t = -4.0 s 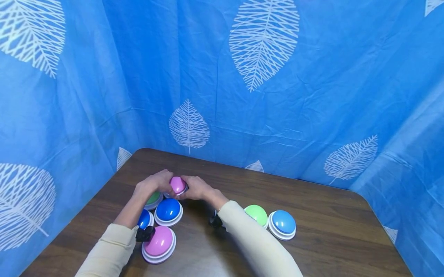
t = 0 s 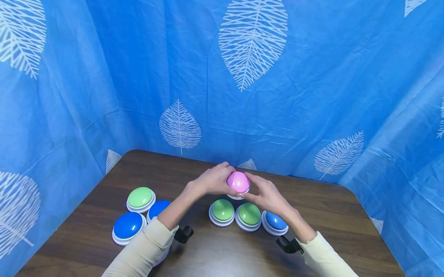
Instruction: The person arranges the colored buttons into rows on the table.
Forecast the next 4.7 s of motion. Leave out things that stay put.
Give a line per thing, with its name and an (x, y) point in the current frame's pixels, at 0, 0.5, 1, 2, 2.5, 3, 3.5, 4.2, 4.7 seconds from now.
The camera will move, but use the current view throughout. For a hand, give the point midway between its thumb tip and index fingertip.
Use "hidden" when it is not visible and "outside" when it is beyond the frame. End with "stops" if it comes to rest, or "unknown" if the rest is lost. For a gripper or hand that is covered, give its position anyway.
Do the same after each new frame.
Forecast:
pink button: (238, 184) (248, 190) (259, 195) (278, 205) (286, 210) (295, 215) (300, 220) (305, 224) (307, 227)
left hand: (239, 186) (249, 192) (261, 196) (278, 208) (284, 212) (294, 218) (300, 222) (305, 226) (306, 230)
right hand: (243, 185) (254, 191) (266, 196) (285, 207) (293, 212) (303, 217) (308, 221) (314, 226) (316, 230)

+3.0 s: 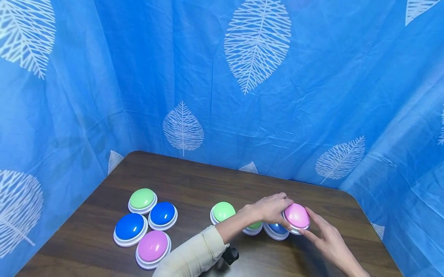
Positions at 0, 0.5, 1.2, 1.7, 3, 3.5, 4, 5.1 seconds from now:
pink button: (296, 218) (301, 222) (306, 226) (308, 230) stops
left hand: (296, 220) (301, 225) (307, 228) (307, 233) (304, 234) (304, 233) (305, 233) (288, 219)
right hand: (304, 219) (309, 224) (315, 229) (317, 233) (313, 234) (312, 234) (312, 234) (296, 217)

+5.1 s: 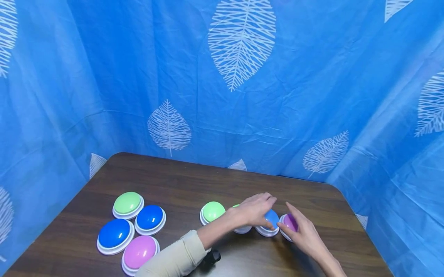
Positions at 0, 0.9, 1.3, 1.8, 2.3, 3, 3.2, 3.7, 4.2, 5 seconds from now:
pink button: (140, 254) (140, 254) (140, 254) (140, 254) (140, 254) (142, 254) (142, 254) (143, 253) (148, 252) (180, 247)
left hand: (277, 216) (241, 221) (219, 226) (183, 236) (151, 254) (141, 258) (141, 257) (143, 258) (149, 258) (179, 254)
right hand: (284, 214) (247, 218) (229, 223) (194, 244) (171, 258) (151, 256) (148, 256) (144, 256) (149, 255) (181, 248)

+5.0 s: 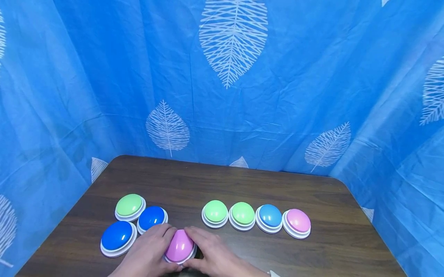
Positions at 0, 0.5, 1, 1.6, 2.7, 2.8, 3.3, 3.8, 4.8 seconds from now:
pink button: (179, 247) (197, 245) (209, 244) (214, 245) (213, 250) stops
left hand: (180, 254) (197, 252) (208, 248) (213, 248) (202, 242) (196, 239) (172, 231) (160, 233) (157, 227)
right hand: (182, 248) (198, 247) (213, 243) (215, 245) (208, 241) (205, 239) (186, 232) (166, 232) (157, 227)

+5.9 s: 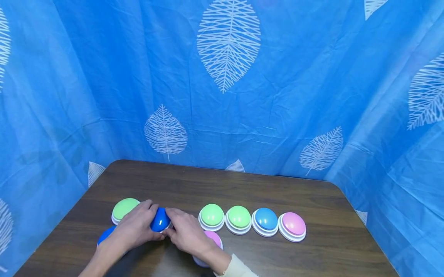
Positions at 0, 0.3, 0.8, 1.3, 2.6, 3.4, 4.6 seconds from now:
dark blue button: (160, 221) (170, 221) (190, 221) (209, 224) (244, 243) (244, 249) (241, 248)
left hand: (163, 226) (173, 225) (194, 224) (214, 227) (249, 248) (247, 254) (236, 240)
right hand: (165, 221) (173, 221) (196, 222) (217, 227) (250, 247) (249, 253) (249, 253)

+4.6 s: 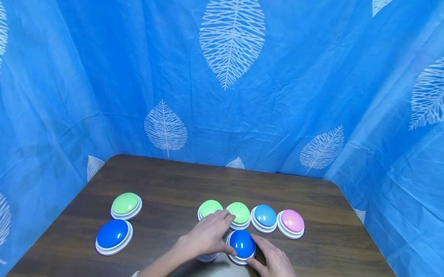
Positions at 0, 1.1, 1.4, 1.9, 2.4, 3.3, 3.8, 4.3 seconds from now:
left hand: (236, 238) (124, 226) (118, 232) (112, 240) (111, 243) (109, 242) (111, 243) (112, 239)
right hand: (248, 251) (204, 239) (166, 243) (133, 238) (123, 242) (119, 237) (121, 237) (123, 233)

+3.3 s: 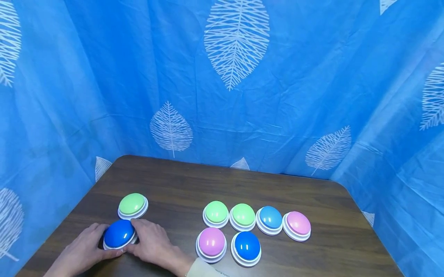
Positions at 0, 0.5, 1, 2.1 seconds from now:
dark blue button: (119, 235) (122, 235) (124, 232) (158, 220)
left hand: (116, 241) (118, 241) (119, 238) (155, 226)
right hand: (126, 236) (128, 236) (130, 232) (164, 220)

